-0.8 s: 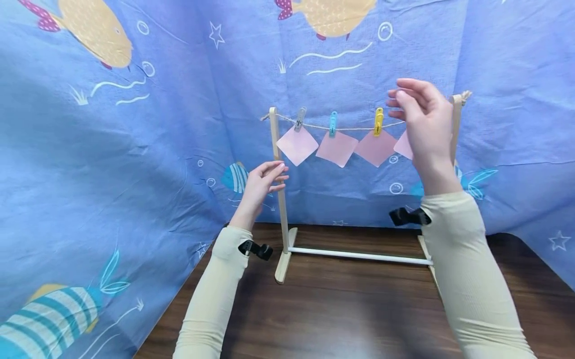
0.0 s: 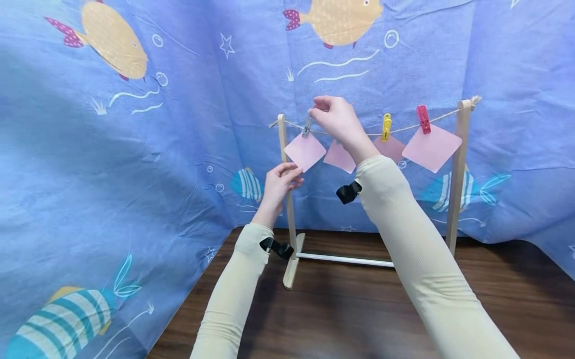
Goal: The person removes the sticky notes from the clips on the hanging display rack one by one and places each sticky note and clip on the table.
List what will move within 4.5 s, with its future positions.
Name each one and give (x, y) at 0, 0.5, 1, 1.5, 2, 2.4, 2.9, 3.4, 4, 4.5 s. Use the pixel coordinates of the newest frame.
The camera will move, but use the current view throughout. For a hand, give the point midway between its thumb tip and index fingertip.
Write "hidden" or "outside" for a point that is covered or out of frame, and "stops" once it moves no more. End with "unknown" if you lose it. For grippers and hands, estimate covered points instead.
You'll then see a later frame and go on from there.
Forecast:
pink sticky note: (305, 152) (304, 153) (305, 154) (306, 153) (306, 156) (303, 155) (280, 157) (257, 171) (261, 205) (265, 229)
gray clothespin: (307, 126) (305, 129) (305, 131) (306, 128) (309, 118) (315, 123) (362, 123) (466, 131) (532, 185) (507, 230)
left hand: (301, 166) (302, 168) (304, 171) (304, 170) (302, 172) (296, 170) (272, 170) (247, 183) (247, 214) (251, 238)
right hand: (312, 102) (308, 111) (307, 117) (307, 112) (311, 103) (318, 106) (364, 107) (476, 112) (540, 169) (508, 217)

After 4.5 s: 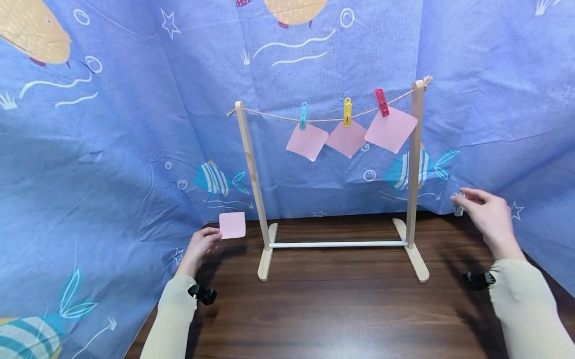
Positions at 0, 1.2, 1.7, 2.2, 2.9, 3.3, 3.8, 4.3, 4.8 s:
pink sticky note: (233, 225) (239, 245) stops
gray clothespin: (459, 205) (433, 239) stops
left hand: (219, 235) (226, 256) (226, 255) (223, 251) (195, 188) (213, 175) (264, 170) (291, 161) (303, 157)
right hand: (459, 192) (440, 237) (436, 236) unknown

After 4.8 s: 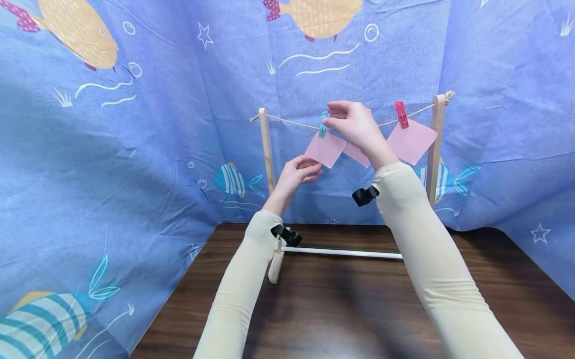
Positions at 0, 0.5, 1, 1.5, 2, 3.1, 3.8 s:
pink sticky note: (325, 149) (324, 151) (322, 151) (323, 153) (323, 155) (252, 198) (243, 244)
light blue clothespin: (323, 125) (323, 127) (323, 127) (322, 128) (325, 120) (466, 156) (499, 228)
left hand: (321, 163) (321, 163) (318, 164) (318, 166) (316, 168) (240, 200) (230, 246)
right hand: (326, 110) (324, 113) (324, 115) (323, 114) (327, 106) (470, 143) (505, 216)

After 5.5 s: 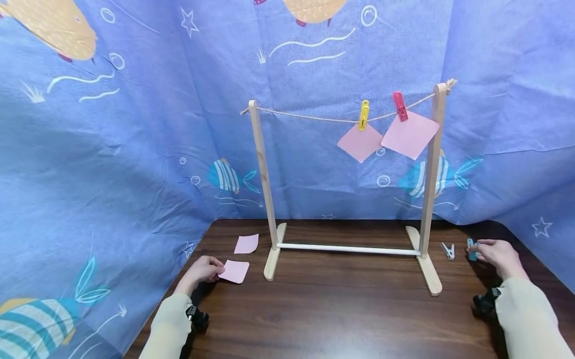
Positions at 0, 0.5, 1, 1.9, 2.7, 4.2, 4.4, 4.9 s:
left hand: (221, 273) (219, 273) (219, 267) (270, 212) (320, 157) (355, 158) stops

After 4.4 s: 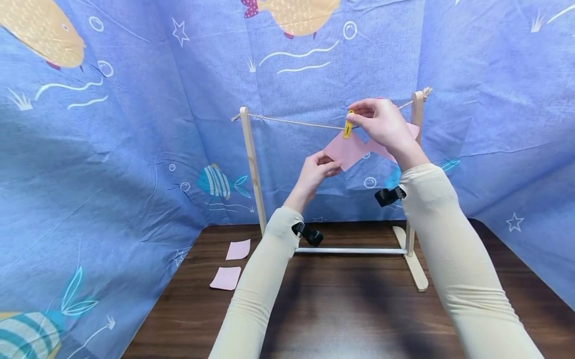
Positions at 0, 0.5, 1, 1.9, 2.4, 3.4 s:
pink sticky note: (345, 150) (345, 150) (345, 153) (285, 170) (214, 220) (192, 251)
yellow clothespin: (349, 125) (349, 121) (353, 117) (436, 142) (485, 190) (490, 233)
left hand: (343, 159) (342, 160) (340, 165) (274, 178) (204, 225) (177, 256)
right hand: (349, 111) (352, 105) (357, 101) (440, 130) (487, 177) (493, 219)

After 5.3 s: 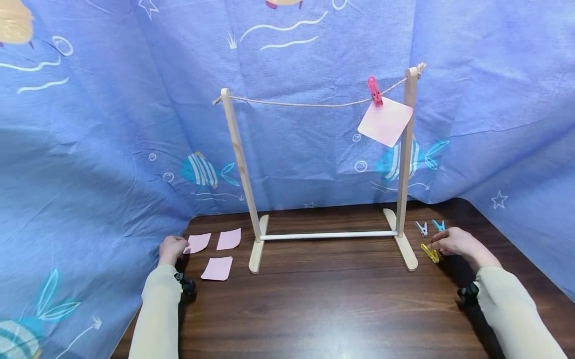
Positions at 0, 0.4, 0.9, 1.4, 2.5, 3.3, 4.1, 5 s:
pink sticky note: (385, 122) (385, 122) (385, 122) (385, 122) (379, 125) (374, 127) (372, 128) (323, 154)
red clothespin: (375, 91) (375, 91) (375, 91) (375, 91) (375, 91) (380, 97) (382, 90) (400, 67)
left hand: (182, 246) (207, 205) (253, 173) (310, 153) (378, 142) (367, 142) (366, 145) (311, 163)

